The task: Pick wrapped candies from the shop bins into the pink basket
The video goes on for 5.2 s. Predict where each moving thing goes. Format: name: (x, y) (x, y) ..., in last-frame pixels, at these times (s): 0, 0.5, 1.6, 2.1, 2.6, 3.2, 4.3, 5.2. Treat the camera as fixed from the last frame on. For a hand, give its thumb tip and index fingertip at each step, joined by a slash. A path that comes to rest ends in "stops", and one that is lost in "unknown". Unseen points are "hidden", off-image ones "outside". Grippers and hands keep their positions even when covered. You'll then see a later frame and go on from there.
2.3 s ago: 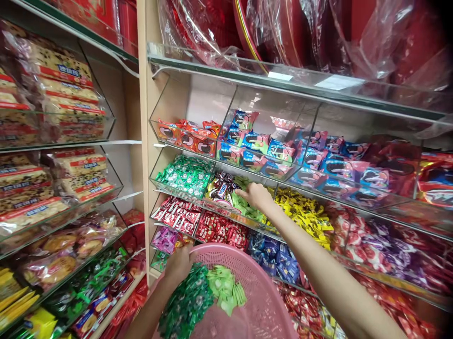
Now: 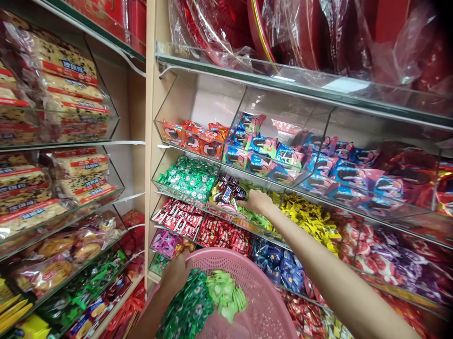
pink plastic basket: (222, 304) (223, 307) (227, 312) (226, 314) (224, 313) (224, 313) (223, 330) (222, 334)
handful of light green wrapped candies: hidden hidden hidden hidden hidden (250, 209) (238, 271) (230, 292)

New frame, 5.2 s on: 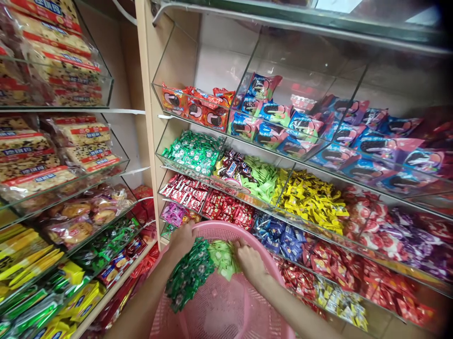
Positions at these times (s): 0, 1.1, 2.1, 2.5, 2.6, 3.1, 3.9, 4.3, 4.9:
pink plastic basket: (222, 286) (222, 285) (223, 271) (223, 269) stops
right hand: (242, 253)/(236, 249) (243, 260)/(240, 248) (248, 194)/(262, 195) (253, 197)/(263, 198) (257, 195)/(264, 196) (256, 197)/(263, 194) (262, 195)/(261, 192) (269, 185)/(273, 187) (257, 189)/(254, 184)

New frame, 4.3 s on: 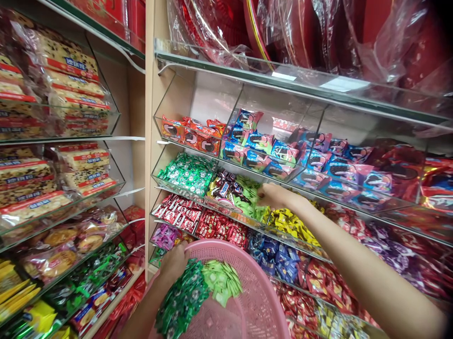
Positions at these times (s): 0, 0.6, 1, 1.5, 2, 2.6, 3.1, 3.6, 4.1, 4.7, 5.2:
right hand: (260, 204)/(264, 207) (249, 209)/(247, 203) (250, 212)/(245, 204) (247, 208)/(242, 196) (252, 206)/(245, 196) (252, 208)/(245, 194) (251, 206)/(245, 194) (247, 209)/(242, 197) (247, 207)/(243, 196) (247, 206)/(242, 196) (253, 211)/(244, 203)

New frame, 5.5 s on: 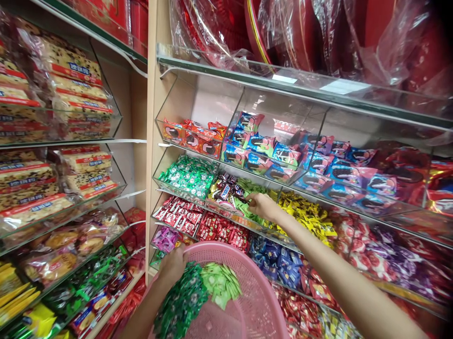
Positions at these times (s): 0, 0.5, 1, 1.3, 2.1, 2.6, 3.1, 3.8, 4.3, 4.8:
pink plastic basket: (217, 299) (217, 300) (217, 300) (216, 299) (212, 279) (213, 284) (213, 291) stops
right hand: (250, 209)/(244, 202) (241, 210)/(241, 204) (239, 210)/(242, 203) (240, 214)/(241, 204) (240, 206)/(237, 203) (247, 206)/(239, 204) stops

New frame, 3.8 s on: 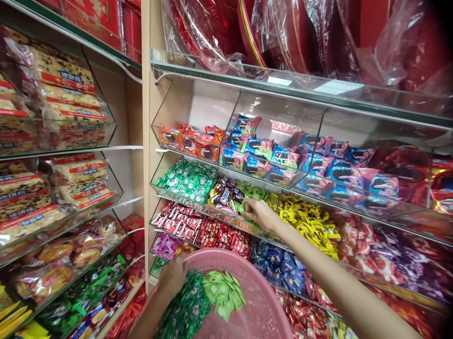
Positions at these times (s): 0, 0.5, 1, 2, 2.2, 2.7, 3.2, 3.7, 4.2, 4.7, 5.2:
pink plastic basket: (215, 303) (216, 304) (216, 304) (215, 302) (215, 302) (219, 312) (218, 327) (218, 330) outside stops
handful of light green wrapped candies: hidden hidden hidden (244, 206) (243, 210) (262, 208) (222, 268) (220, 282) hidden hidden hidden
right hand: (245, 213)/(249, 214) (245, 213)/(241, 201) (246, 212)/(246, 209) (246, 219)/(244, 210) (246, 220)/(246, 213) (256, 214)/(258, 211) (223, 270)/(221, 267) (222, 284)/(220, 280) (228, 300)/(220, 294) (225, 307)/(220, 295) (227, 305)/(221, 289)

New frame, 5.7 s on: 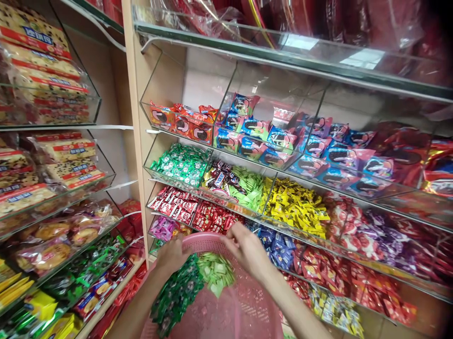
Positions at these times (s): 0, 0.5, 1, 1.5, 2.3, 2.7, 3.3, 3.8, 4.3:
pink plastic basket: (212, 295) (211, 289) (205, 278) (206, 276) (206, 278) (205, 278) (208, 273) (208, 275) (208, 279)
left hand: (191, 245)/(183, 241) (187, 246)/(180, 240) (177, 247)/(174, 241) (178, 246)/(175, 240) (175, 248)/(173, 241) (176, 247)/(173, 241) (179, 246)/(178, 240) stops
right hand: (226, 237)/(230, 241) (251, 176)/(244, 176) (237, 170)/(234, 170) unknown

